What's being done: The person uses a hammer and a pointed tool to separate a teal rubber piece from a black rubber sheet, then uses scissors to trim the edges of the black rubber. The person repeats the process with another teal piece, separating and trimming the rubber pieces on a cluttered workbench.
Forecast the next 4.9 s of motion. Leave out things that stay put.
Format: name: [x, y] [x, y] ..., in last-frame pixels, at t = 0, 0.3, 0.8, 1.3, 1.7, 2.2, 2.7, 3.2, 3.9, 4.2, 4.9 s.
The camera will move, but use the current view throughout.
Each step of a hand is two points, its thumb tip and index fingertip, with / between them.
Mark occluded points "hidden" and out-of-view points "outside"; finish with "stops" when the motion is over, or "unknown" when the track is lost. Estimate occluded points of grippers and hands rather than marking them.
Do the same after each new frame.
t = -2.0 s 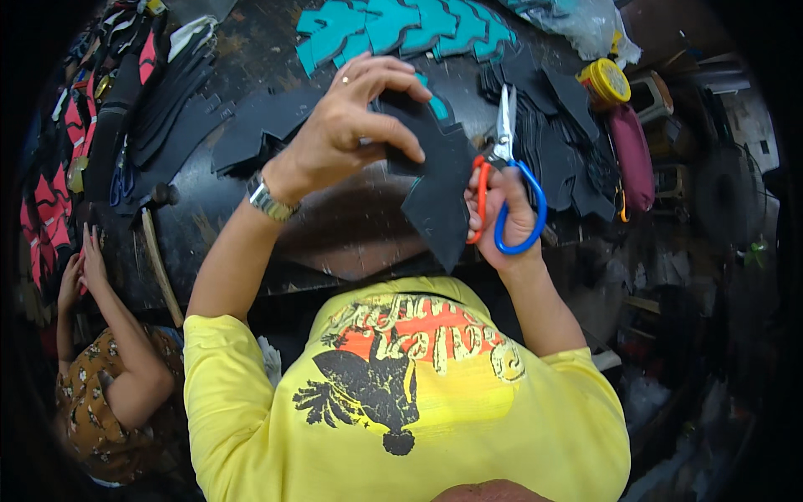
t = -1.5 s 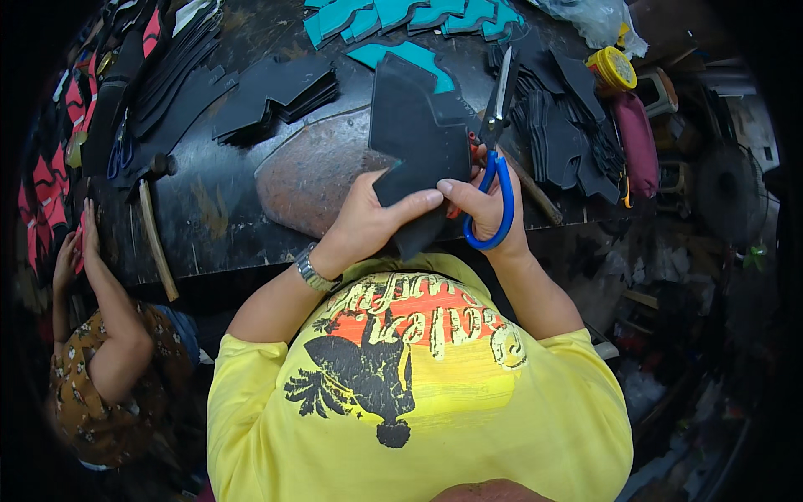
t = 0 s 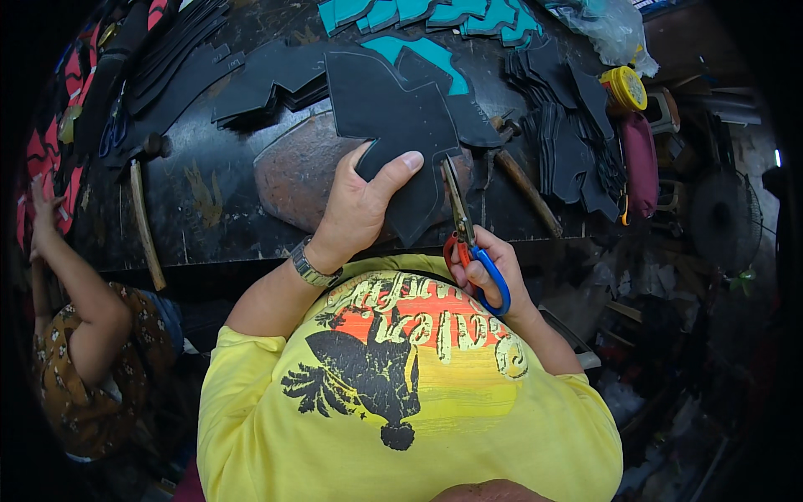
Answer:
red and blue handled scissors: [464, 236] [464, 235] [465, 236] [464, 238] [464, 239] [463, 241] [464, 243] [464, 242] [492, 222] [547, 148] [544, 188]
teal and black rubber piece: [399, 132] [400, 131] [400, 131] [400, 131] [400, 131] [402, 133] [403, 134] [401, 133] [385, 117] [453, 230] [394, 133]
left hand: [411, 158]/[420, 153] [412, 152]/[423, 156] [414, 155]/[424, 156] [413, 156]/[423, 159] [413, 160]/[421, 159] [410, 162]/[416, 161] [408, 157]/[417, 156] [404, 155]/[414, 151] [404, 159]/[410, 155] [412, 250]/[414, 232] [393, 154]/[400, 149]
right hand: [462, 268]/[457, 258] [461, 268]/[456, 256] [458, 272]/[456, 255] [452, 274]/[458, 257] [447, 276]/[458, 257] [451, 281]/[459, 265] [450, 283]/[459, 262] [449, 282]/[458, 258] [479, 266]/[476, 228] [502, 183]/[512, 144] [502, 222]/[511, 181]

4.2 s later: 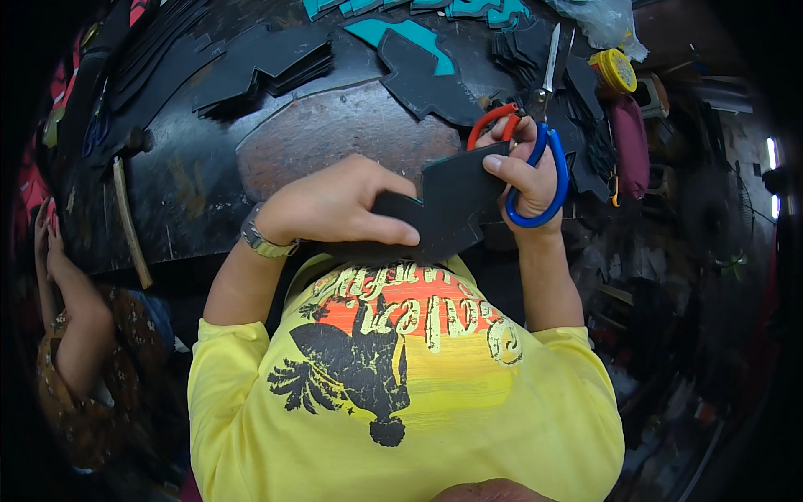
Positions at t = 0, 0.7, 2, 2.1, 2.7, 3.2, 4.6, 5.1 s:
red and blue handled scissors: [537, 125] [536, 166] [451, 225] [452, 226] [450, 226] [448, 226] stops
teal and black rubber piece: [442, 211] [378, 113] [370, 110] [370, 110] [368, 110] stops
left hand: [400, 232]/[402, 214] [378, 135]/[385, 130] [371, 129]/[388, 122] [371, 129]/[388, 122] [371, 133]/[383, 121] [372, 133]/[382, 126] [366, 131]/[377, 129] [364, 131]/[374, 131]
right hand: [492, 162]/[500, 123] [493, 200]/[500, 160] [455, 256]/[446, 243] [451, 260]/[447, 246] [440, 261]/[446, 243] [437, 260]/[444, 242] [431, 262]/[441, 241] [426, 263]/[443, 240]

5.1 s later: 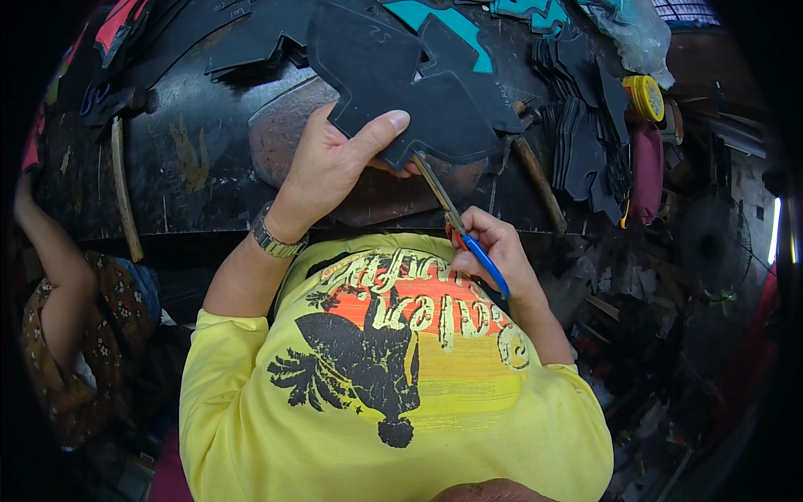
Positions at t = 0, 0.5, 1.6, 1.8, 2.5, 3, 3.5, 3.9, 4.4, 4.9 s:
red and blue handled scissors: [459, 230] [458, 230] [527, 73] stops
teal and black rubber piece: [400, 97] [397, 95] [395, 157] [430, 114] [404, 197] [405, 192] [406, 193] [409, 195] [405, 192] [407, 198]
teal and black rubber piece: [462, 64] [462, 64] [462, 64] [462, 64] [462, 64] [462, 64] [498, 45] [491, 43] stops
wooden-handled awl: hidden hidden hidden hidden hidden hidden [505, 116] [498, 124] [489, 137] [476, 154]
left hand: [399, 120]/[408, 120] [396, 111]/[408, 120] [358, 152]/[381, 168] [263, 266]/[384, 286] [403, 150]/[398, 126] [399, 147]/[398, 126] [402, 146]/[403, 126] [400, 145]/[400, 127] [394, 145]/[399, 122] [402, 149]/[406, 127]
right hand: [439, 264]/[457, 242] [436, 265]/[457, 241] [475, 98]/[471, 60] [459, 149]/[452, 146] [428, 169]/[436, 158] [493, 116]/[505, 110] [513, 77]/[527, 68] [495, 116]/[512, 96] [501, 122]/[496, 105] [468, 171]/[483, 132]

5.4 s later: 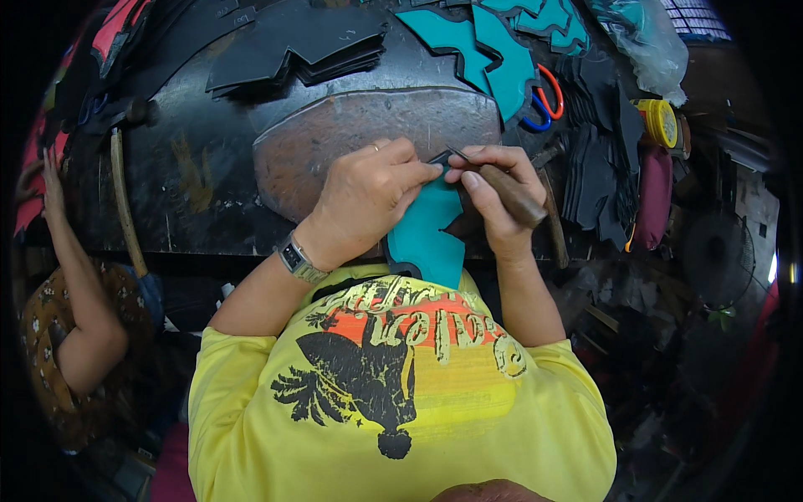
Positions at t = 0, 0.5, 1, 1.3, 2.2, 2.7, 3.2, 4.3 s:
wooden-handled awl: [504, 191] [503, 200] [505, 199] [502, 196] [497, 195] [489, 200] [492, 202] [484, 209]
right hand: [468, 177]/[475, 160] [467, 179]/[472, 170] [466, 176]/[472, 168] [466, 173]/[472, 166] [460, 165]/[466, 164] [453, 169]/[462, 166] [453, 172]/[461, 169] [444, 179]/[453, 176]

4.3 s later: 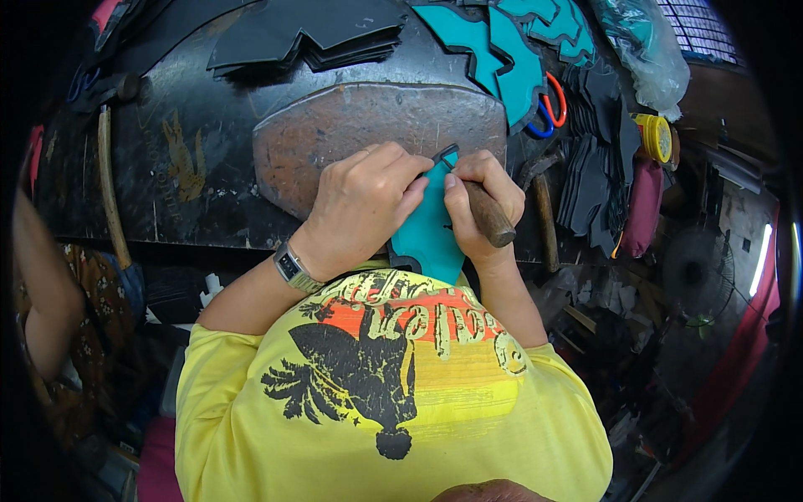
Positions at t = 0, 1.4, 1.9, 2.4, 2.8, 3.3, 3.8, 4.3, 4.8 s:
wooden-handled awl: [486, 211] [500, 205] [501, 202] [483, 216] [503, 202] [493, 204] [501, 200] stops
left hand: [420, 182]/[426, 168] [419, 185]/[425, 170] [418, 184]/[423, 172] [412, 193]/[411, 178] [414, 192]/[419, 177] [413, 191]/[416, 175] stops

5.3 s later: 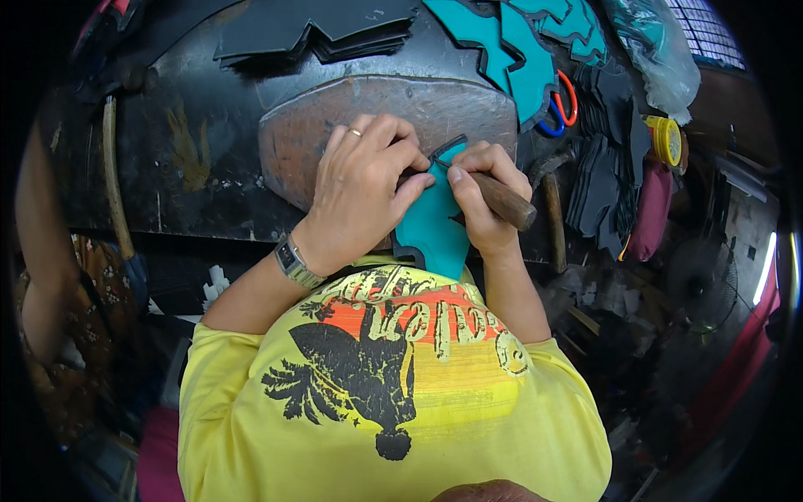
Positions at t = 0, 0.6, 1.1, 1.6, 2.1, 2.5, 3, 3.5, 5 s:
teal and black rubber piece: [432, 217] [423, 203] [428, 204] [429, 205] [427, 206] [426, 207] [426, 209] [419, 205] [419, 219]
wooden-handled awl: [499, 198] [502, 211] [495, 221] [503, 220] [504, 221] [513, 220] [497, 219] [496, 214] [473, 227]
left hand: [420, 183]/[416, 165] [435, 158]/[434, 145] [437, 168]/[441, 156] [437, 171]/[445, 159] [439, 179]/[440, 160] [441, 178]/[441, 165] [441, 178]/[444, 163] [408, 189]/[407, 143] [419, 189]/[426, 165]
right hand: [450, 170]/[458, 173] [465, 173]/[474, 176] [467, 183]/[475, 180] [469, 182]/[478, 180] [464, 186]/[476, 186] [472, 183]/[483, 183] [464, 181]/[474, 183] [464, 178]/[475, 181] [451, 187]/[461, 188]

